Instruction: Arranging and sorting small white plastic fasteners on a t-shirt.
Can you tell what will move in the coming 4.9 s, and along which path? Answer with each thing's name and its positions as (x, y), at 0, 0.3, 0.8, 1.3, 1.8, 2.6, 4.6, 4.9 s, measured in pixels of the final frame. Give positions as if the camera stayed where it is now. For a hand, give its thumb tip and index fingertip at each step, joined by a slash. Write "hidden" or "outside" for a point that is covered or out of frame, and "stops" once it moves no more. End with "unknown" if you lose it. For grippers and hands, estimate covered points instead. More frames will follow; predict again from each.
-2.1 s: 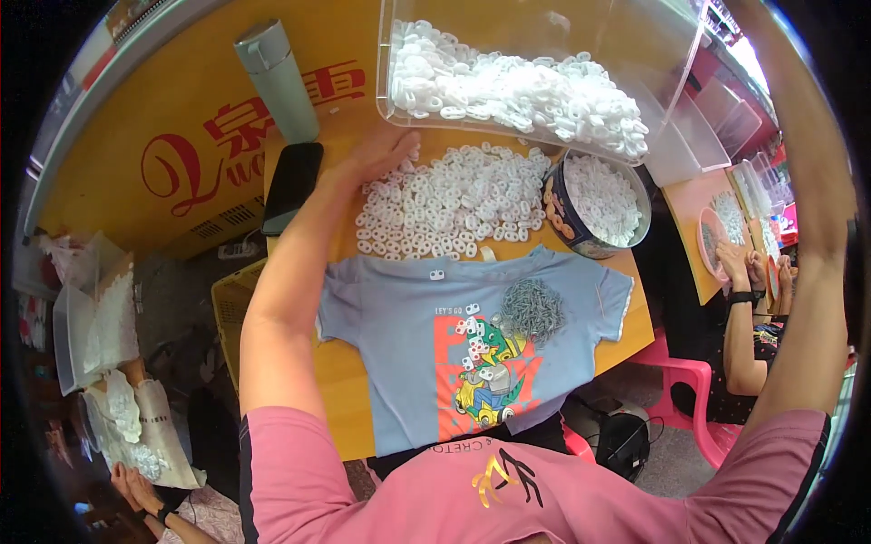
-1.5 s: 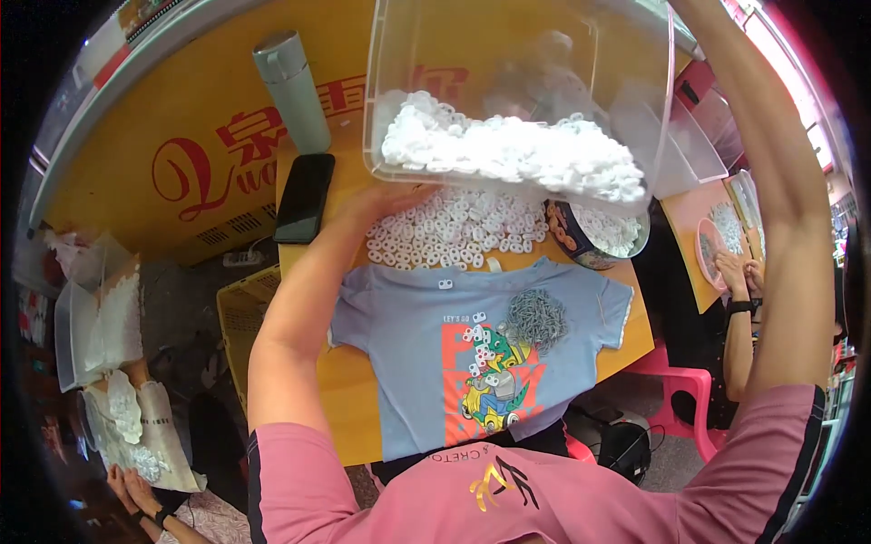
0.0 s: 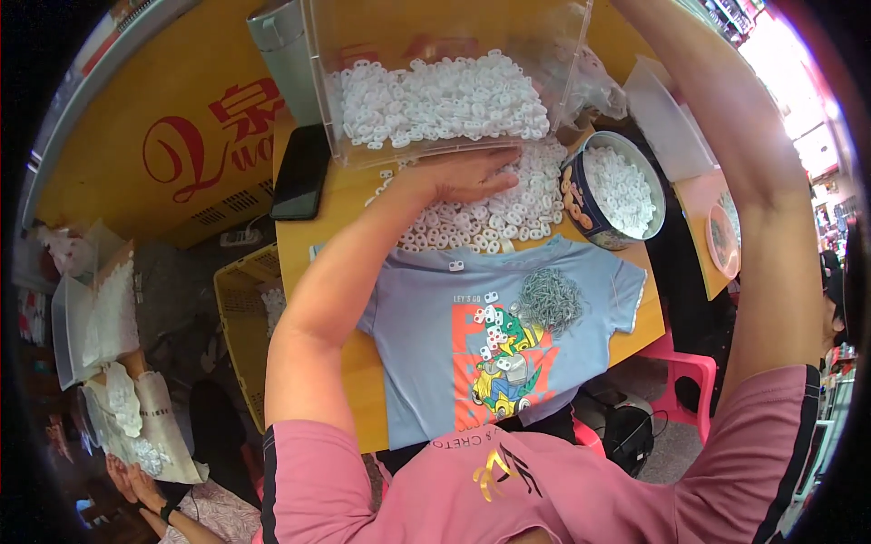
clear plastic bin of white fasteners: (446, 71) (442, 67) (446, 67) (445, 63) (445, 63) (433, 66) (450, 148) (450, 148)
left hand: (512, 183)/(516, 154) (513, 189)/(514, 156) (451, 209)/(463, 167) (438, 181)/(424, 140) (453, 197)/(460, 158) (464, 207)/(468, 167) (375, 289)/(363, 263) (371, 278)/(363, 250)
right hand: outside outside outside outside outside outside (580, 295)/(588, 278) (578, 291)/(584, 274)

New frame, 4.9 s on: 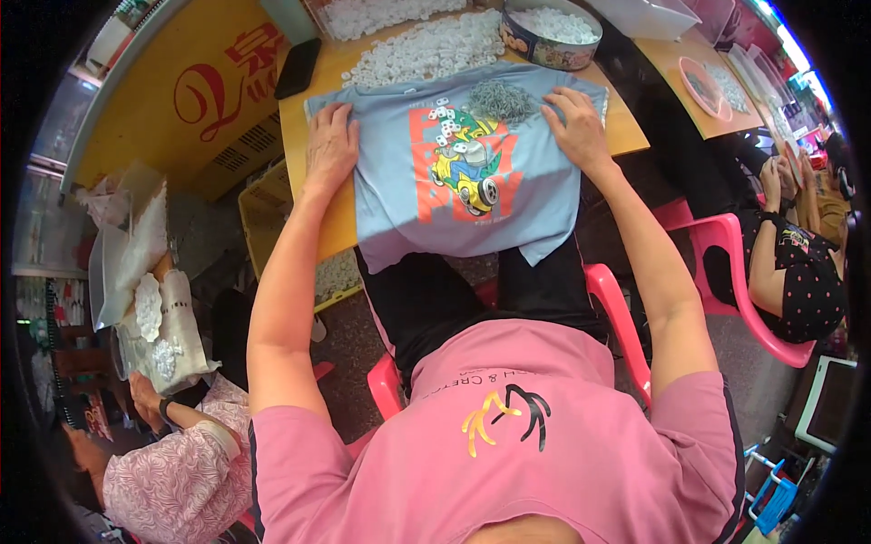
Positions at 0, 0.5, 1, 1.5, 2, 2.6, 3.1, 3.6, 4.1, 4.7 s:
light blue printed t-shirt: (459, 159) (459, 155) (453, 150) (451, 149) (453, 138) stops
small white rectangular two-hole fastener: (410, 91) (410, 91) (410, 91) (414, 90) (419, 89) (443, 104) stops
left hand: (356, 121)/(349, 104) (351, 123)/(343, 110) (356, 117)/(351, 104) (410, 101)/(404, 98) (415, 97)/(410, 93) (405, 123)/(403, 110) (408, 117)/(398, 113) stops

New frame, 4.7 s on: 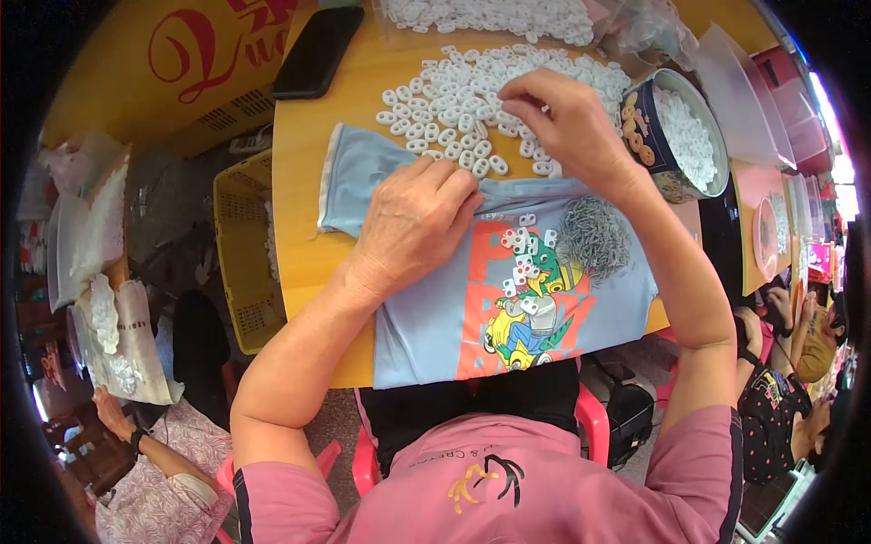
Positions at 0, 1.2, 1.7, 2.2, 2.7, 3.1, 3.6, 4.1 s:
left hand: (472, 201)/(463, 193) (429, 195)/(418, 186) (408, 120)/(400, 103) (430, 150)/(438, 133) (418, 133)/(415, 125) (417, 146)/(421, 129) (449, 150)/(463, 134) (476, 180)/(510, 168)
right hand: (507, 108)/(509, 97) (500, 156)/(500, 142) (484, 159)/(477, 145) (488, 144)/(479, 135) (472, 131)/(471, 120) (503, 142)/(500, 131) (609, 160)/(609, 148) (568, 179)/(577, 172)

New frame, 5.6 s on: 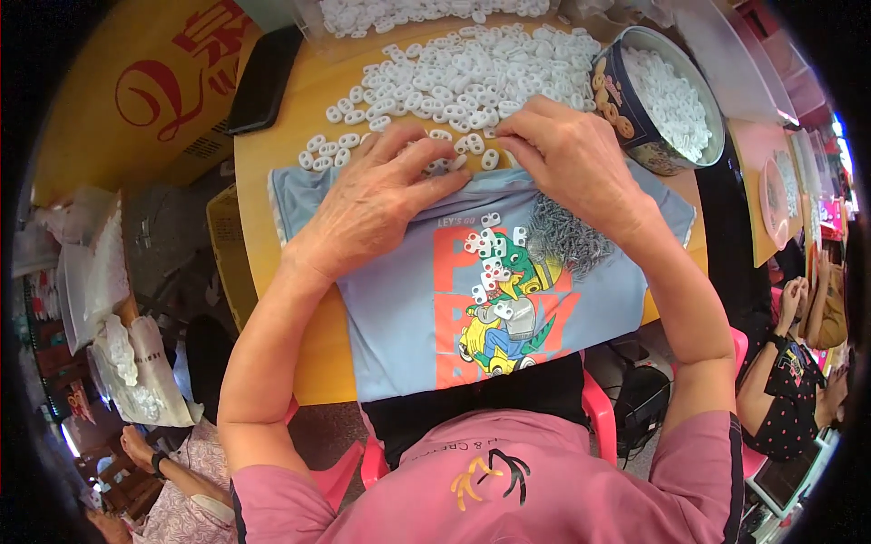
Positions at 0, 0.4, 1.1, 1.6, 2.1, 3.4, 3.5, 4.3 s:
left hand: (416, 196)/(459, 175) (421, 196)/(457, 173) (425, 197)/(452, 179) (422, 196)/(451, 179) (425, 195)/(449, 180) (416, 197)/(449, 182) (416, 197)/(449, 182) (431, 193)/(443, 158)
right hand: (509, 141)/(512, 132) (502, 139)/(507, 129) (486, 129)/(493, 121) (480, 133)/(485, 120) (490, 164)/(481, 149) (503, 208)/(500, 200) (504, 233)/(500, 223) (460, 108)/(462, 96)

